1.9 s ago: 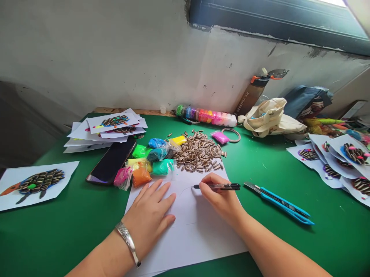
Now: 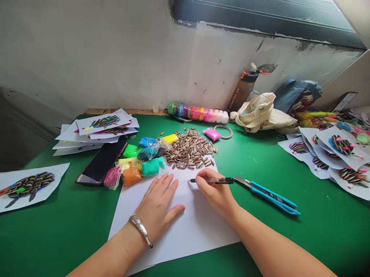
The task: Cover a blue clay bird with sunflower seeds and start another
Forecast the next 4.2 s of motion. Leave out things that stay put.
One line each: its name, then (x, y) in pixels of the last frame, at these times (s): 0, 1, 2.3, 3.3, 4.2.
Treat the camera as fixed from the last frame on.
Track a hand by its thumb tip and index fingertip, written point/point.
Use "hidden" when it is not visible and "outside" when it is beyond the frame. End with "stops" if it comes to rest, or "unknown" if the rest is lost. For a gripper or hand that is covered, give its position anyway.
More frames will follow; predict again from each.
black pen: (213, 181) (226, 177) (206, 195) (209, 189) (203, 196)
left hand: (180, 206)/(179, 182) (181, 205)/(178, 183) (174, 207)/(172, 183) (172, 202)/(172, 183) (172, 207)/(172, 184)
right hand: (199, 178)/(197, 184) (214, 178)/(215, 184) (192, 194)/(191, 199) (193, 189)/(191, 195) (188, 198)/(185, 200)

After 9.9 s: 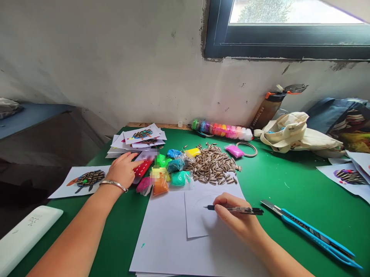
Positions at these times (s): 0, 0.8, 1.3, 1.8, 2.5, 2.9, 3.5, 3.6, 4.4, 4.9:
black pen: (234, 209) (234, 209) (234, 209) (243, 202) (250, 196) (248, 196) (250, 195) (250, 195) (243, 209) (220, 210)
small white paper square: (206, 213) (206, 213) (206, 213) (206, 213) (215, 210) (214, 210) (206, 207) stops
left hand: (130, 170)/(142, 162) (127, 172)/(137, 165) (132, 175)/(143, 168) (158, 185)/(172, 175) (206, 230)/(213, 209) (201, 226)/(206, 209) (152, 193)/(156, 180) (133, 182)/(134, 172) (147, 173)/(135, 159) (144, 174)/(129, 160)
right hand: (217, 207)/(215, 210) (217, 207)/(214, 211) (217, 207)/(215, 211) (224, 196)/(223, 201) (232, 188)/(230, 193) (230, 190)/(228, 194) (232, 189)/(228, 187) (234, 188)/(228, 183) (223, 197)/(219, 186) (226, 204)/(214, 191)

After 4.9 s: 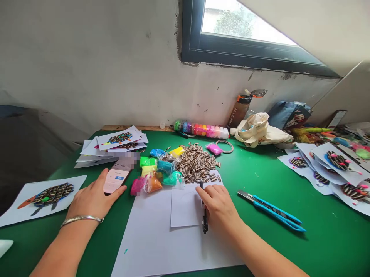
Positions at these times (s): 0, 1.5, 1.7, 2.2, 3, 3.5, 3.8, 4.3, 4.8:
black pen: (203, 208) (189, 198) (189, 198) (189, 198) hidden hidden hidden hidden hidden
smartphone: (118, 175) (109, 189) (109, 188) stops
left hand: (123, 182)/(106, 169) (121, 205)/(108, 185) (121, 205)/(108, 185) (121, 205)/(108, 185) (120, 205)/(108, 186) (118, 206)/(106, 184) stops
right hand: (208, 200)/(197, 190) (131, 201)/(119, 192) (140, 192)/(125, 186) (137, 195)/(130, 194) (139, 173)/(139, 178) (138, 178)/(140, 181) (137, 179)/(138, 183) stops

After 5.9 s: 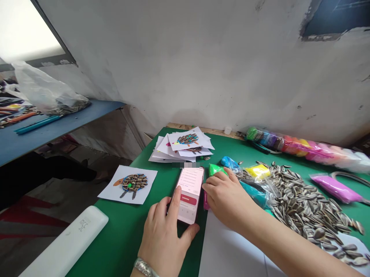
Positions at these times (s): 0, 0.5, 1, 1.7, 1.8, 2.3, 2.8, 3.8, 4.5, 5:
right hand: (209, 194)/(208, 199) (213, 193)/(211, 198) (212, 194)/(208, 197) (216, 196)/(206, 191) (217, 196)/(206, 189) (216, 195)/(204, 189) (219, 198)/(207, 189) (216, 194)/(200, 184) stops

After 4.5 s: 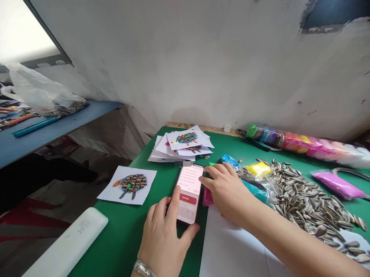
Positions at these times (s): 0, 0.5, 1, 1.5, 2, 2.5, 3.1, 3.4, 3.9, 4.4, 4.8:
right hand: (213, 192)/(201, 182) (214, 193)/(200, 182) (218, 194)/(202, 186) (219, 197)/(204, 190) (229, 180)/(212, 179) (274, 212)/(255, 199) (209, 193)/(207, 193) (210, 194)/(202, 190) (210, 193)/(201, 189) (210, 192)/(206, 191) (209, 190)/(205, 191)

